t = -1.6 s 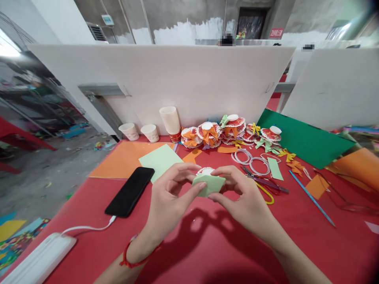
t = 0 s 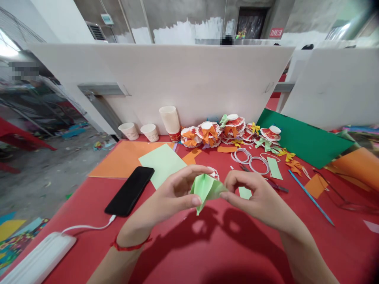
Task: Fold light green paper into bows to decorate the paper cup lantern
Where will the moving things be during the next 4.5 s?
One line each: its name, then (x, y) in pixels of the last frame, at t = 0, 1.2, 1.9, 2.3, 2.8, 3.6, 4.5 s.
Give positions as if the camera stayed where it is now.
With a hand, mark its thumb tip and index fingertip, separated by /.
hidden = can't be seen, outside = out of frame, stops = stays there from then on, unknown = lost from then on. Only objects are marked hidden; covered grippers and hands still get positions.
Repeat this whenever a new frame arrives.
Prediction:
creased light green origami paper: (207, 190) (213, 173) (210, 178) (211, 179) (213, 189) (215, 207) (224, 186)
left hand: (210, 198)/(215, 175) (198, 169)/(191, 160) (198, 169)/(195, 153) (207, 184)/(207, 169) (202, 186)/(205, 179) (212, 200)/(209, 180) (211, 186)/(216, 185)
right hand: (221, 192)/(234, 201) (224, 174)/(227, 151) (223, 176)/(219, 186) (217, 180)/(218, 180) (218, 194)/(219, 181) (216, 204)/(218, 190) (217, 181)/(226, 174)

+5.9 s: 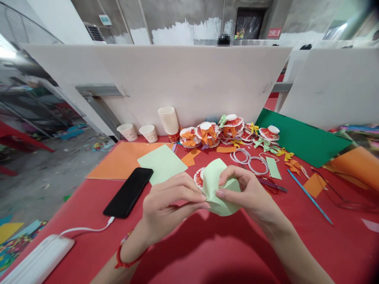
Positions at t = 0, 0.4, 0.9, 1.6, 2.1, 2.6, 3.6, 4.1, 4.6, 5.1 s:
creased light green origami paper: (220, 189) (222, 194) (217, 194) (208, 185) (210, 185) (212, 193) (212, 204) (213, 197) (211, 187) (214, 191)
left hand: (211, 202)/(213, 204) (201, 199)/(218, 197) (201, 198)/(209, 197) (195, 192)/(206, 194) (197, 197)/(209, 196) (200, 195)/(210, 193) (201, 201)/(212, 204) (201, 206)/(214, 200) (204, 214)/(218, 204) (202, 205)/(215, 201)
right hand: (213, 195)/(221, 187) (211, 190)/(213, 181) (213, 208)/(215, 189) (216, 182)/(207, 176) (218, 183)/(206, 181) (217, 187)/(213, 192) (222, 196)/(216, 205) (221, 196)/(218, 198) (218, 186)/(221, 188) (220, 187)/(219, 181)

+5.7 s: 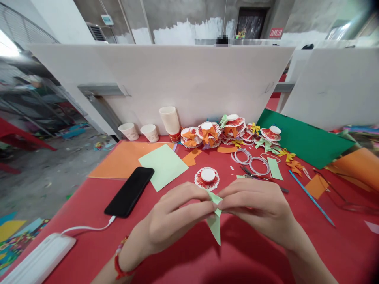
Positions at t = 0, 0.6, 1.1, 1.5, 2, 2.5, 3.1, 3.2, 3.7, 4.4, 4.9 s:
creased light green origami paper: (215, 215) (216, 213) (215, 214) (214, 215) (216, 190) (211, 187) (211, 194) (210, 195) (210, 200) (211, 202) (209, 213)
left hand: (206, 210)/(217, 210) (210, 209)/(216, 211) (203, 216)/(214, 221) (198, 222)/(211, 219) (199, 196)/(201, 194) (198, 206)/(209, 198) (198, 205)/(211, 208) (200, 202)/(212, 205) (200, 205)/(208, 206) (206, 196)/(209, 200) (209, 197)/(210, 201)
right hand: (222, 205)/(217, 213) (217, 203)/(217, 207) (221, 207)/(222, 210) (224, 208)/(225, 215) (229, 194)/(226, 196) (227, 194)/(219, 190) (222, 196)/(219, 204) (221, 197)/(218, 204) (217, 205)/(218, 207) (219, 199)/(219, 206) (216, 205)/(215, 208)

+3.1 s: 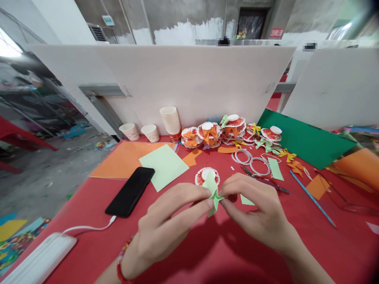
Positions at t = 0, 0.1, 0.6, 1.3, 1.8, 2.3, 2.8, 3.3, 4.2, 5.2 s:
creased light green origami paper: (213, 195) (212, 196) (212, 200) (212, 203) (211, 214) (212, 194) (216, 205) (217, 212) (214, 189) (213, 205)
left hand: (199, 205)/(212, 209) (202, 202)/(213, 206) (201, 205)/(209, 207) (207, 197)/(210, 200) (210, 198)/(211, 202) (200, 205)/(216, 207) (197, 201)/(208, 208) (203, 203)/(209, 203) (203, 197)/(212, 201) (203, 226)/(211, 225)
right hand: (223, 196)/(221, 205) (222, 197)/(220, 204) (218, 206)/(219, 208) (221, 200)/(220, 207) (218, 206)/(217, 209) (220, 196)/(216, 198) (223, 208)/(218, 211) (225, 218)/(215, 220) (220, 192)/(219, 201) (224, 223)/(215, 227)

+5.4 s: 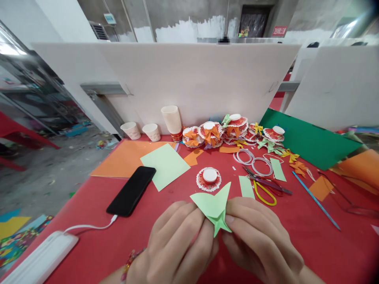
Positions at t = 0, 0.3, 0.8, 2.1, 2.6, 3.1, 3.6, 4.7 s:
creased light green origami paper: (216, 208) (217, 209) (211, 211) (215, 222) (213, 225) (212, 225) (213, 208) (210, 199)
left hand: (209, 230)/(212, 230) (188, 215)/(205, 214) (198, 216)/(210, 220) (200, 232)/(210, 238) (191, 244)/(214, 239) (185, 255)/(214, 241) (208, 217)/(217, 211) (217, 192)/(203, 185)
right hand: (228, 224)/(219, 228) (236, 210)/(216, 213) (231, 213)/(217, 220) (231, 230)/(215, 235) (233, 236)/(218, 240) (233, 237)/(217, 237) (225, 214)/(222, 223) (215, 190)/(216, 197)

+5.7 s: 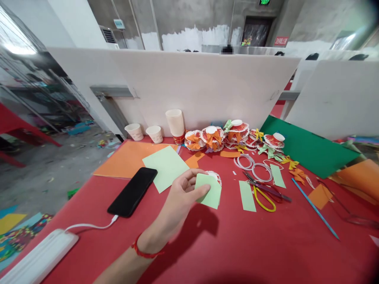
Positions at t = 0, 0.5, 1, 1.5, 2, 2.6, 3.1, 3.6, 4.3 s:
creased light green origami paper: (208, 191) (212, 196) (210, 196) (210, 205) (208, 202) (215, 205) (216, 207) (214, 185) (217, 203)
left hand: (214, 182)/(207, 176) (215, 187)/(211, 178) (215, 188)/(206, 174) (216, 194)/(215, 200) (211, 188)/(210, 196) (215, 196)/(219, 203) (213, 196)/(218, 204) (210, 180)/(206, 176) (211, 189)/(213, 199)

